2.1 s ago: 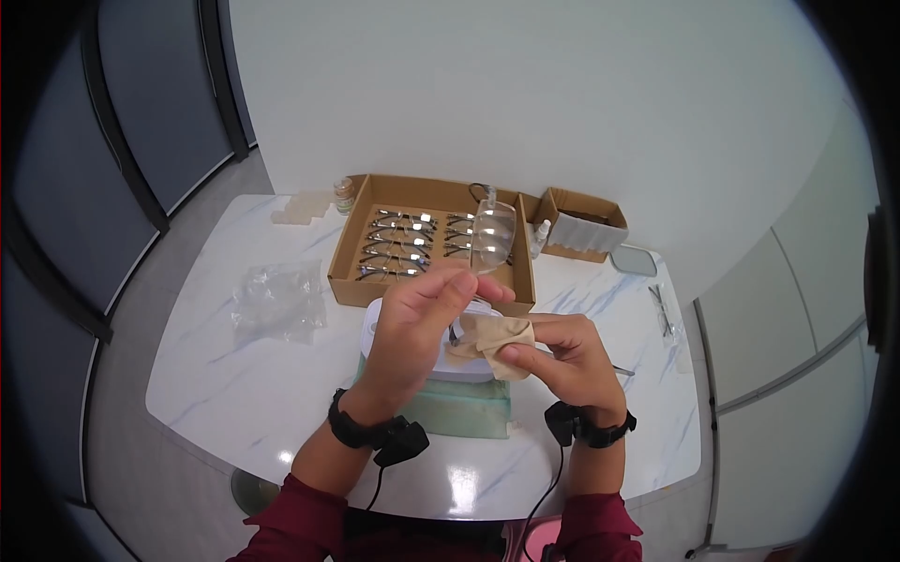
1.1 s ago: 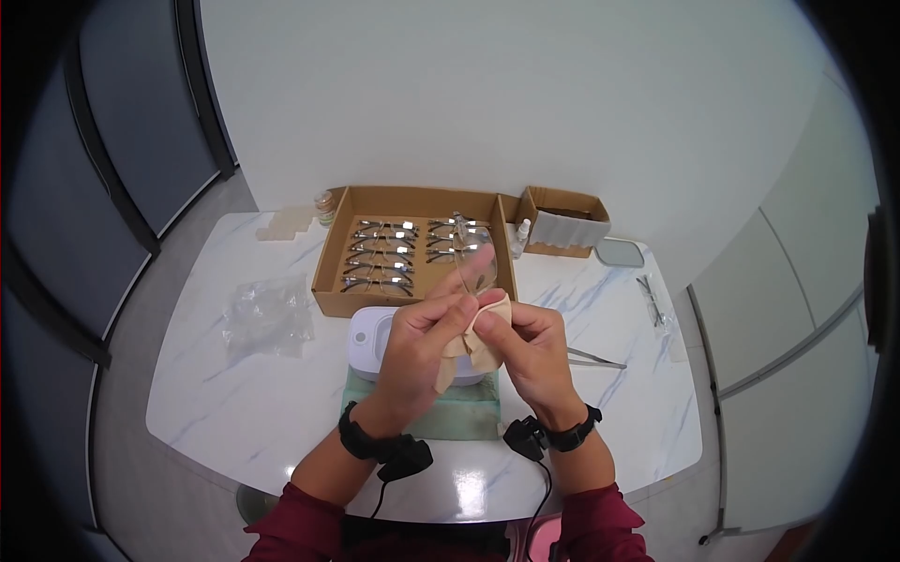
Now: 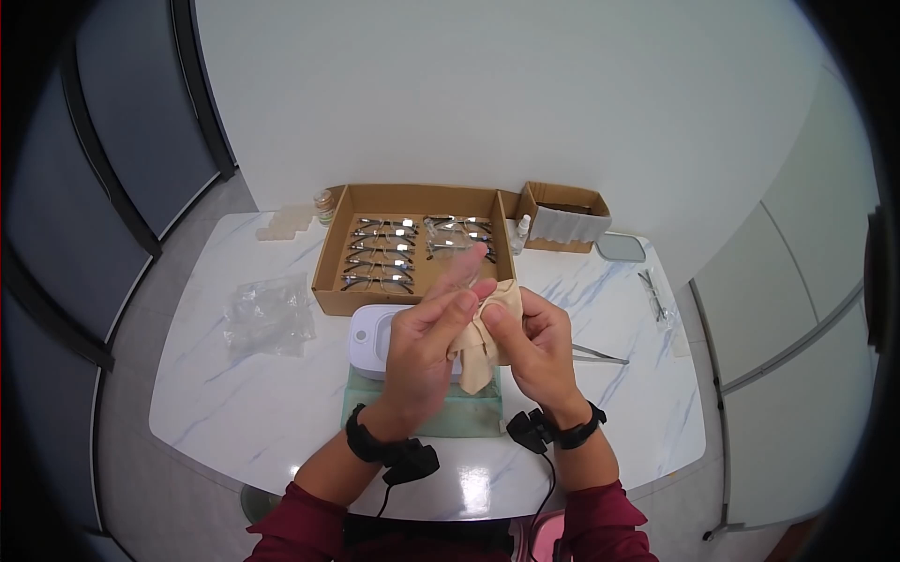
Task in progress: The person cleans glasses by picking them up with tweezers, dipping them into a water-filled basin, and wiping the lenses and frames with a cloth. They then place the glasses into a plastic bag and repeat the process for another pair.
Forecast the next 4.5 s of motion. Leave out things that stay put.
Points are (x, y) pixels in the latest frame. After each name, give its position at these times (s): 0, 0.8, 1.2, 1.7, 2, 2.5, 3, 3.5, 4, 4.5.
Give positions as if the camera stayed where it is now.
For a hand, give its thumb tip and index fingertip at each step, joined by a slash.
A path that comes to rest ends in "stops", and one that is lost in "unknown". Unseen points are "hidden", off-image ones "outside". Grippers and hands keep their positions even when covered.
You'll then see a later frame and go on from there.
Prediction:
clear eyeglasses with black temples: (464, 284) (464, 288) (466, 290) (451, 284) (443, 281) (472, 290) (439, 280) (434, 280) (401, 276) (349, 256)
beige cleaning cloth: (484, 332) (487, 323) (486, 343) (465, 337) (465, 339) (484, 335) (460, 342) (435, 344) (450, 336) (474, 316)
left hand: (463, 296)/(493, 284) (466, 302)/(495, 289) (468, 305)/(495, 295) (446, 293)/(477, 287) (433, 284)/(466, 273) (470, 300)/(497, 295) (428, 279)/(461, 275) (418, 287)/(447, 296) (383, 278)/(408, 307) (329, 254)/(344, 288)
right hand: (491, 310)/(472, 300) (504, 299)/(477, 302) (488, 317)/(470, 306) (474, 333)/(461, 324) (477, 347)/(470, 339) (490, 310)/(469, 305) (473, 331)/(461, 335) (462, 360)/(457, 347) (471, 353)/(469, 340) (495, 328)/(490, 314)

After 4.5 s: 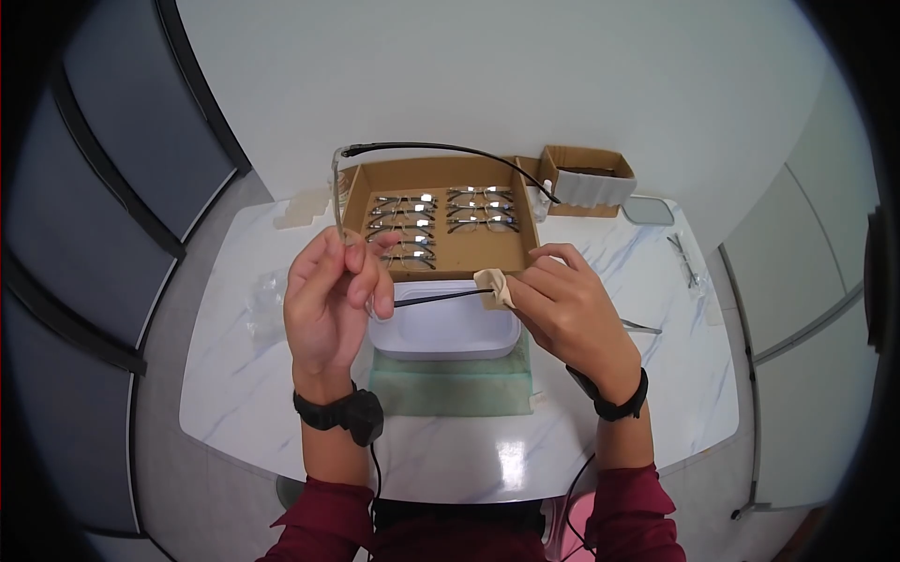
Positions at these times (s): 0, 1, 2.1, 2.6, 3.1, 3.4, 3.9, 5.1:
clear eyeglasses with black temples: (352, 233) (431, 254) (410, 258) (503, 304) (501, 306) (500, 299) (503, 285) (501, 268)
beige cleaning cloth: (492, 288) (647, 217) (587, 384) stops
left hand: (328, 233)/(346, 267) (406, 246)/(413, 288) (382, 251)/(410, 292) (477, 320)/(472, 319) (485, 312)/(485, 294) (430, 243)/(430, 229) (421, 237)/(440, 239) (413, 234)/(431, 215)
right hand: (516, 300)/(510, 285) (658, 215)/(628, 209) (636, 369)/(646, 366) (632, 326)/(608, 320) (561, 259)/(553, 287) (568, 253)/(561, 275) (574, 240)/(557, 250) (565, 241)/(546, 233)

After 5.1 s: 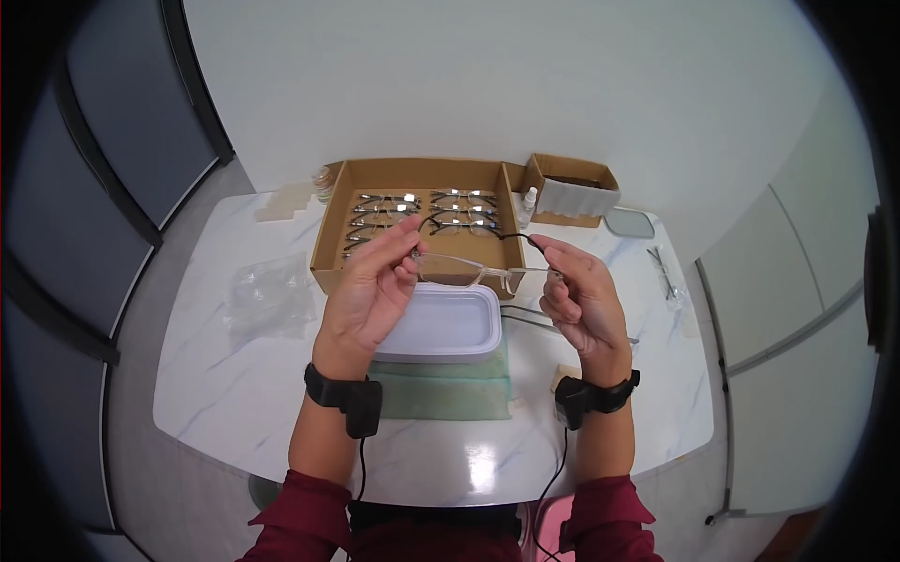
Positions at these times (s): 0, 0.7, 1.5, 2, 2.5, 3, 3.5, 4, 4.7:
clear eyeglasses with black temples: (488, 273) (482, 287) (498, 295) (494, 312) (501, 330) (489, 315) (488, 322) (481, 324) (490, 326)
left hand: (402, 234)/(419, 216) (407, 238)/(422, 216) (443, 283)/(463, 260) (447, 297)/(452, 285) (469, 327)/(480, 316) (462, 320)/(472, 312) (450, 328)/(466, 323) (451, 326)/(463, 325) (458, 317)/(478, 321)
right hand: (553, 249)/(533, 240) (548, 258)/(533, 243) (550, 262)/(549, 242) (534, 319)/(524, 306) (538, 329)/(529, 324) (565, 315)/(539, 289) (566, 308)/(542, 291) (551, 315)/(533, 303) (568, 311)/(559, 300)

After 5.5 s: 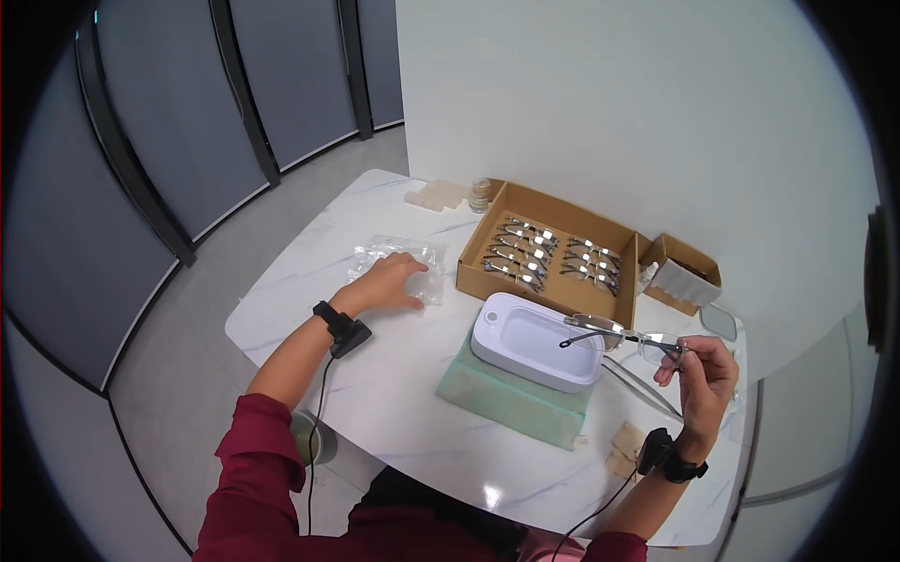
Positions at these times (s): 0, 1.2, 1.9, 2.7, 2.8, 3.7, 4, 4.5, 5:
clear eyeglasses with black temples: (629, 336) hidden (583, 332) (562, 339) (565, 336) (565, 312) (595, 297) (593, 306) (606, 306)
clear plastic bag: hidden (413, 287) (499, 327) (559, 336) (561, 332) (559, 305) (599, 294) (597, 305) (609, 307)
left hand: (418, 306)/(424, 271) (427, 310)/(426, 275) (511, 354)/(529, 306) (568, 358)/(589, 313) (565, 350)/(580, 308) (583, 339)/(593, 312) (548, 263)/(533, 230) (549, 263)/(568, 276) (555, 269)/(572, 281)

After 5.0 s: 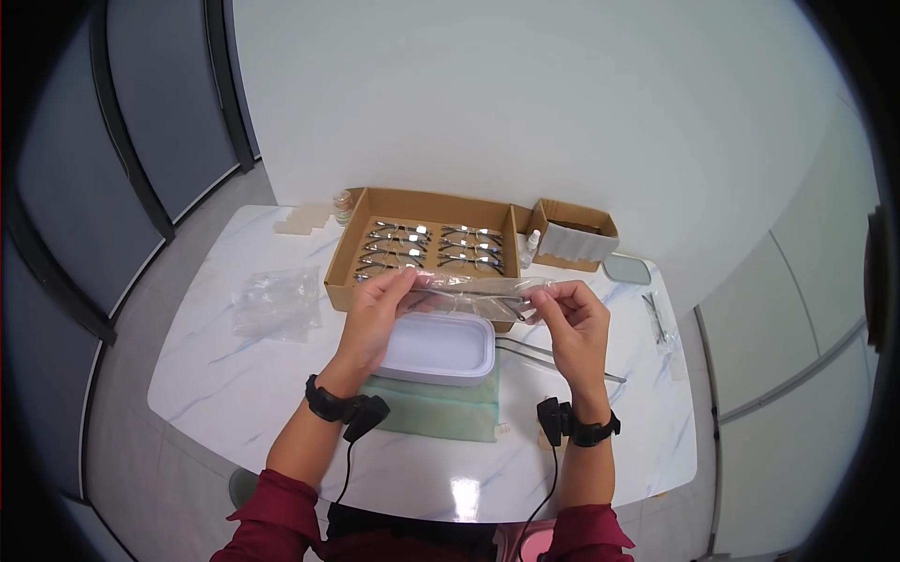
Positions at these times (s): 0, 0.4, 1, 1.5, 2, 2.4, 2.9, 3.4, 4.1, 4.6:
clear eyeglasses with black temples: (470, 296) (452, 300) (453, 300) (451, 309) (573, 284) (650, 320) stops
beige cleaning cloth: (543, 437) (543, 437) (543, 437) (543, 437) (543, 437) (543, 437) (543, 437) (543, 437) (543, 437) (556, 421)
clear plastic bag: (472, 296) (458, 299) (456, 299) (456, 306) (575, 283) (654, 320) stops
left hand: (405, 271)/(429, 279) (394, 264)/(415, 277) (391, 263)/(413, 277) (392, 266)/(409, 278) (305, 230)/(340, 221) (286, 227)/(319, 215) (289, 231)/(315, 216) (294, 231)/(318, 218) (283, 231)/(306, 216) (287, 232)/(306, 218)
right hand: (538, 295)/(536, 296) (529, 301)/(536, 292) (528, 298)/(522, 299) (513, 318)/(514, 316) (622, 314)/(620, 315) (663, 340)/(664, 342) (658, 339)/(662, 343) (660, 339)/(665, 341) (575, 422)/(591, 402) (574, 420)/(580, 408)

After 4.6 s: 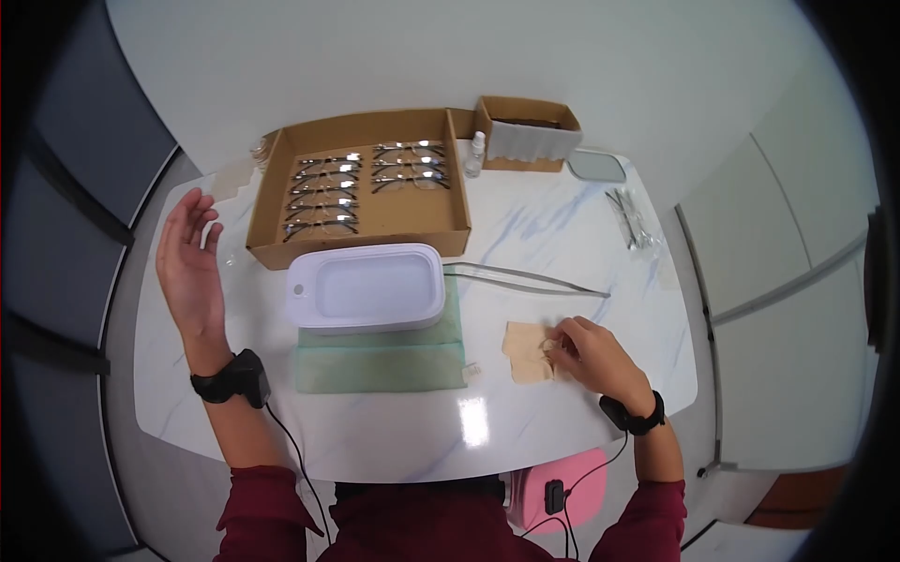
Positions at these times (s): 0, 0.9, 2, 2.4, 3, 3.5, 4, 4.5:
long metal tweezers: (529, 281) (520, 278) (473, 174) (484, 175) (470, 233) (455, 286) (444, 301) (441, 277)
clear eyeglasses with dark temples: (411, 183) (411, 183) (411, 183) (411, 183) (360, 213) (372, 281) (371, 291) (369, 276)
left hand: (175, 214)/(194, 189) (113, 256)/(126, 232) (209, 280)/(214, 310) (207, 285)/(214, 316) (207, 289)/(213, 320) unknown
right hand: (553, 353)/(559, 338) (528, 292)/(528, 277) (471, 186)/(469, 164) (468, 176)/(468, 166) (467, 242)/(456, 229) (452, 296)/(446, 290) (444, 308)/(441, 304) (441, 288)/(433, 275)

